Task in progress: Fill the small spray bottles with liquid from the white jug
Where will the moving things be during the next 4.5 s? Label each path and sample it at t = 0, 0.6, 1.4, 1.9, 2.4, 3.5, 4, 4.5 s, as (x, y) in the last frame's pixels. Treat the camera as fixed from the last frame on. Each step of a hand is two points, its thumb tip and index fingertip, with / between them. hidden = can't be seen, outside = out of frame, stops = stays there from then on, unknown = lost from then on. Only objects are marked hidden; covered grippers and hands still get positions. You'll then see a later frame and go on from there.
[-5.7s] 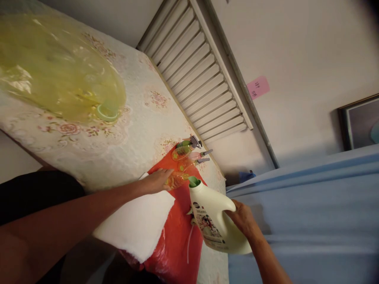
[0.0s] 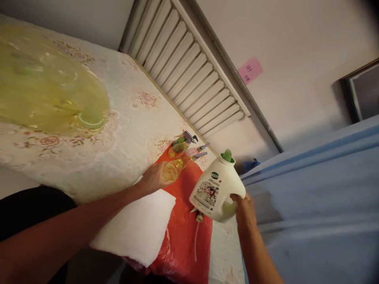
white jug with green spout: (217, 189) (202, 181) (183, 169) stops
clear yellow bottle: (171, 170) (171, 198) (180, 223) (190, 225) (189, 226) hidden (190, 227) (188, 227)
grey trigger spray head: (198, 215) (198, 215) (198, 215) (198, 207) hidden (220, 209) (209, 214) (209, 213)
left hand: (172, 179)/(170, 167) (169, 209)/(174, 186) (177, 235)/(182, 210) (186, 237)/(192, 218) (186, 239)/(192, 216) unknown

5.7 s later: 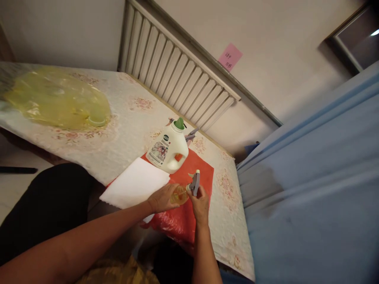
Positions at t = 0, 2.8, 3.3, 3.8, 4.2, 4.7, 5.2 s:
clear yellow bottle: (179, 195) (178, 195) (179, 195) (178, 195) (195, 192) (219, 173) (214, 165)
grey trigger spray head: (195, 183) (196, 185) (197, 185) (197, 184) (216, 182) (235, 165) (227, 158)
left hand: (178, 204)/(181, 187) (179, 204)/(181, 189) (178, 204)/(179, 181) (159, 185)/(164, 181) (158, 185)/(161, 181) (156, 186)/(160, 181) (155, 188)/(160, 181)

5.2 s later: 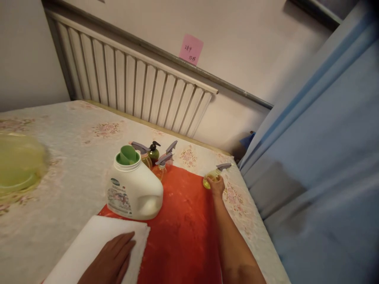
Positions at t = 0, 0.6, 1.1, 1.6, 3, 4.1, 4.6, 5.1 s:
clear yellow bottle: (159, 173) (159, 173) (158, 170) hidden (109, 256) (93, 273) (77, 274) (88, 270)
grey trigger spray head: (164, 159) (164, 159) (163, 159) hidden (146, 241) (144, 242) (143, 243) (148, 243)
left hand: (129, 257)/(135, 242) (128, 257)/(136, 242) (127, 256)/(136, 243) (125, 256)/(136, 243) (117, 279)/(137, 225) outside/(135, 236) (96, 262)/(124, 241) (99, 274)/(131, 237)
right hand: (208, 177)/(217, 174) (201, 180)/(204, 179) (158, 171)/(162, 167) unknown

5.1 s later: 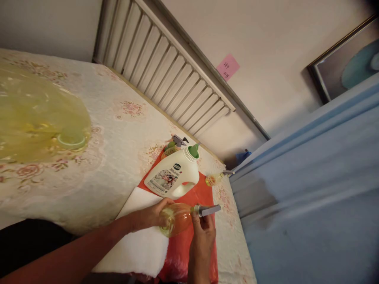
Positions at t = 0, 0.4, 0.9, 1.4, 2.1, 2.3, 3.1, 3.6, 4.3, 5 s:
clear yellow bottle: (175, 219) (175, 220) (175, 216) (175, 210) (173, 208) (173, 208) (170, 206) (170, 206) (169, 206) (167, 208)
grey trigger spray head: (207, 211) (213, 208) (257, 220) (202, 202) (192, 200) stops
left hand: (171, 224)/(177, 207) (170, 229)/(178, 208) (170, 223)/(177, 204) (169, 218)/(178, 201) (170, 218)/(175, 193) (170, 221)/(174, 194) (168, 219)/(171, 191) (168, 217)/(171, 190) (168, 214)/(176, 192) (168, 205)/(175, 194)
right hand: (195, 210)/(196, 204) (203, 210)/(203, 204) (253, 215)/(251, 213) (195, 207)/(196, 209) (178, 214)/(183, 198) (176, 215)/(181, 199) (182, 240)/(184, 226) (184, 245)/(186, 231) (181, 210)/(182, 199) (172, 215)/(177, 198)

